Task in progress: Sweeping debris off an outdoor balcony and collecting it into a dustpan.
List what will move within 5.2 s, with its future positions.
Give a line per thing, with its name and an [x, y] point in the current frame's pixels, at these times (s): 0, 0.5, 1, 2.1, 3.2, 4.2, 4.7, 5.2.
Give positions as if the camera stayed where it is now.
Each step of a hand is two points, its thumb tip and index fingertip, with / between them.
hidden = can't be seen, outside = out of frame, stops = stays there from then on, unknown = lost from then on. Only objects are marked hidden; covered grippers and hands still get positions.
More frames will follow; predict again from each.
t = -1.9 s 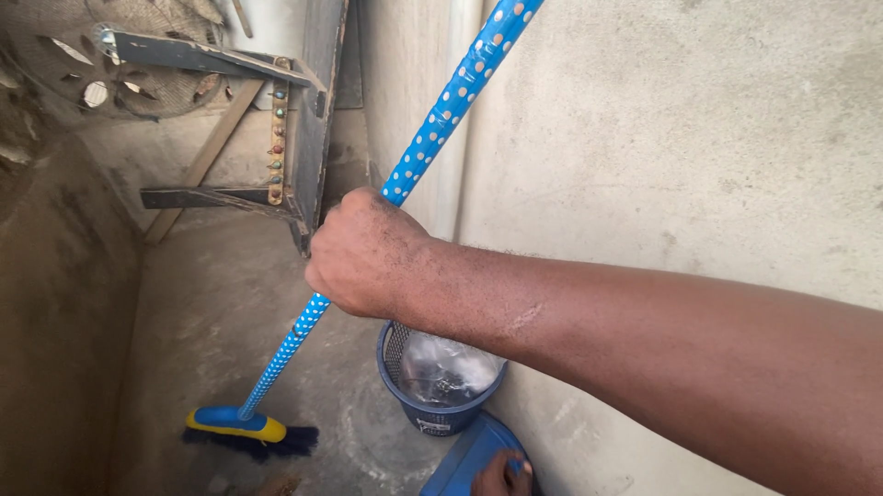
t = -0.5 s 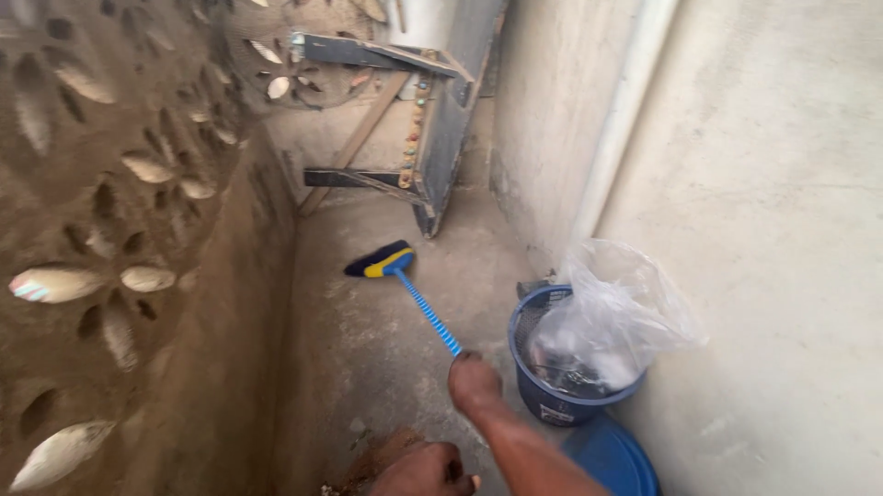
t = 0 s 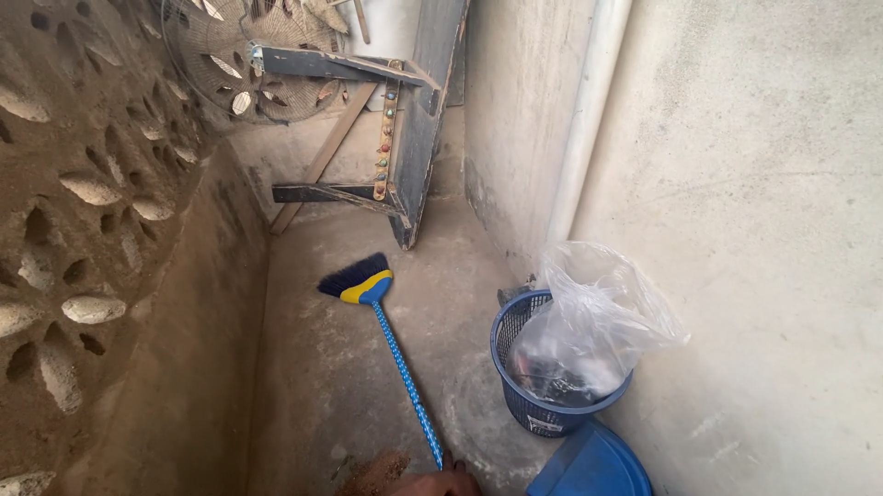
clear plastic bag: [593, 324] [593, 324] [607, 307] [590, 327] [612, 319] [566, 333] [597, 330] [588, 331]

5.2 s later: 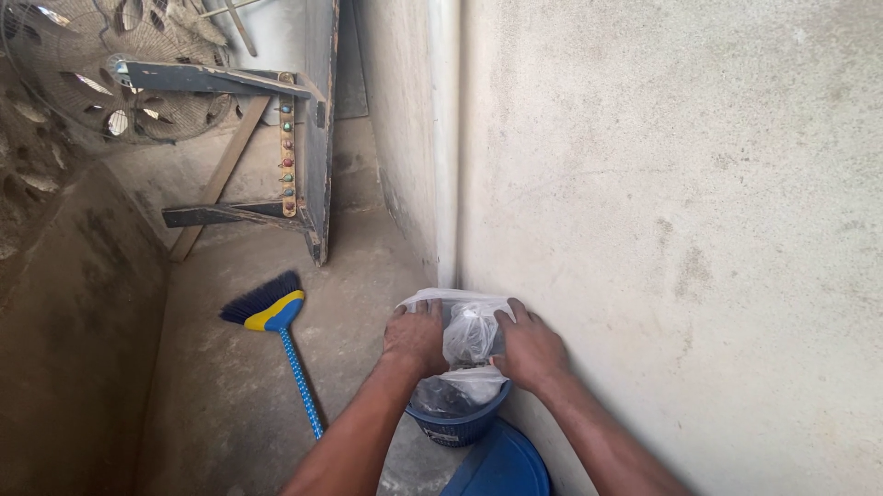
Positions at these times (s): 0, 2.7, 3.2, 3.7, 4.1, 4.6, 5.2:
blue polka-dot broom: [298, 375] [298, 375] [298, 375] [353, 418] [353, 399] [344, 394] [361, 349]
blue plastic dustpan: [501, 466] [252, 450] [148, 455] [146, 434] [175, 405] [178, 404] [176, 351]
clear plastic bag: [466, 342] [402, 382] stops
left hand: [438, 364]/[432, 297] outside outside [170, 493]/outside [216, 454]/[241, 456] [228, 447]/[253, 442] [233, 399]/[268, 385]

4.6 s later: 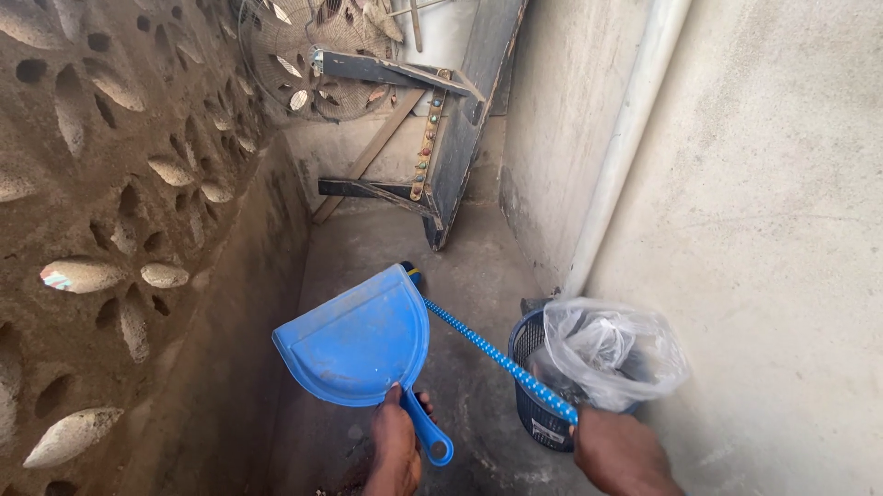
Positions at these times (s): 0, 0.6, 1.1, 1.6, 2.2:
blue polka-dot broom: [510, 366] [564, 330] [547, 298] [539, 247] [510, 211]
blue plastic dustpan: [359, 342] [377, 299] [423, 248] [436, 204] [407, 187]
left hand: [395, 387]/[413, 388] [420, 348]/[440, 343] [445, 303]/[461, 312] [451, 270]/[466, 278] [438, 264]/[467, 274]
right hand: [577, 431]/[586, 430] [662, 352]/[654, 343] [629, 276]/[609, 244] [549, 343]/[575, 334] [496, 216]/[521, 229]

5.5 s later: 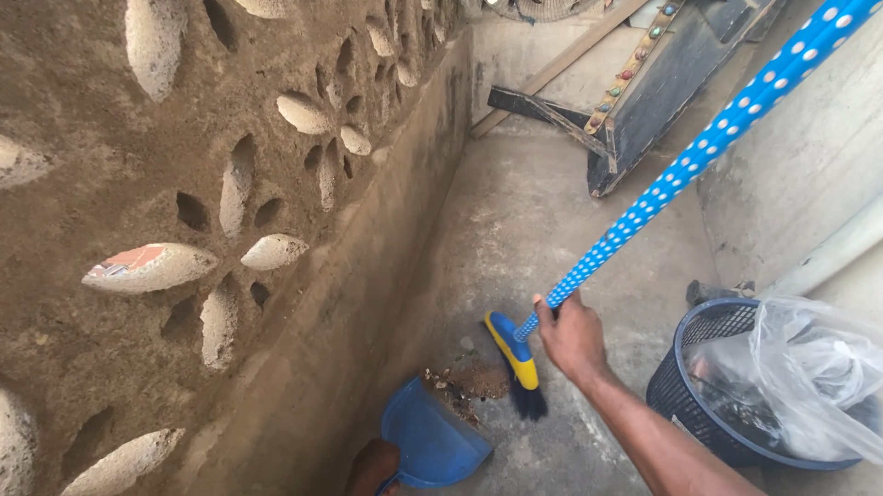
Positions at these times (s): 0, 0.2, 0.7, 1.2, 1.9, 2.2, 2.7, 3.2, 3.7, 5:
blue polka-dot broom: [593, 262] [573, 268] [575, 258] [502, 265] [532, 252] [486, 274] [539, 270] [651, 210] [699, 195] [782, 155]
blue plastic dustpan: [432, 437] [440, 420] [439, 417] [432, 421] [424, 433] [413, 436] [426, 434] [447, 359] [471, 286] [494, 212]
left hand: [388, 477]/[394, 489] [396, 439]/[401, 453] [397, 437]/[402, 452] [389, 434]/[395, 449] [377, 455]/[383, 471] [374, 455]/[372, 474] [386, 456]/[389, 476] [407, 385]/[413, 400] [429, 307]/[429, 324] [465, 238]/[471, 264]
right hand: [538, 298]/[558, 303] [508, 319]/[526, 324] [520, 299]/[537, 298] [466, 328]/[482, 325] [496, 302]/[517, 301] [451, 333]/[467, 327] [481, 325]/[499, 323] [595, 242]/[619, 246] [628, 220]/[640, 221] [693, 163]/[689, 181]

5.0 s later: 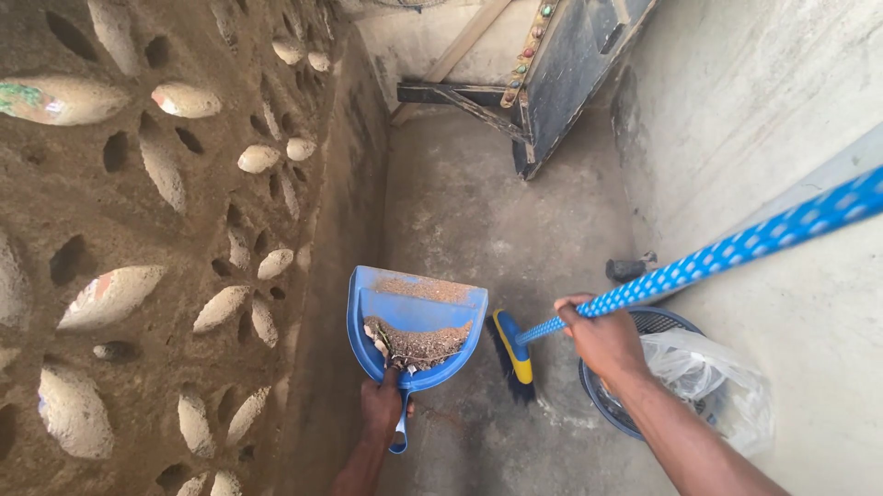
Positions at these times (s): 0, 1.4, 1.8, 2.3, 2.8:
blue polka-dot broom: [621, 296] [753, 476] [752, 465] [760, 473] [762, 492]
blue plastic dustpan: [414, 328] [557, 319] [593, 310] [655, 302] [699, 304]
left hand: [394, 364]/[404, 388] [513, 352]/[512, 364] [547, 337]/[537, 339] [603, 318]/[588, 306] [648, 307]/[630, 286]
right hand: [557, 307]/[558, 313] [657, 442]/[654, 442] [665, 432]/[661, 436] [675, 425]/[665, 428] [683, 430]/[674, 432]

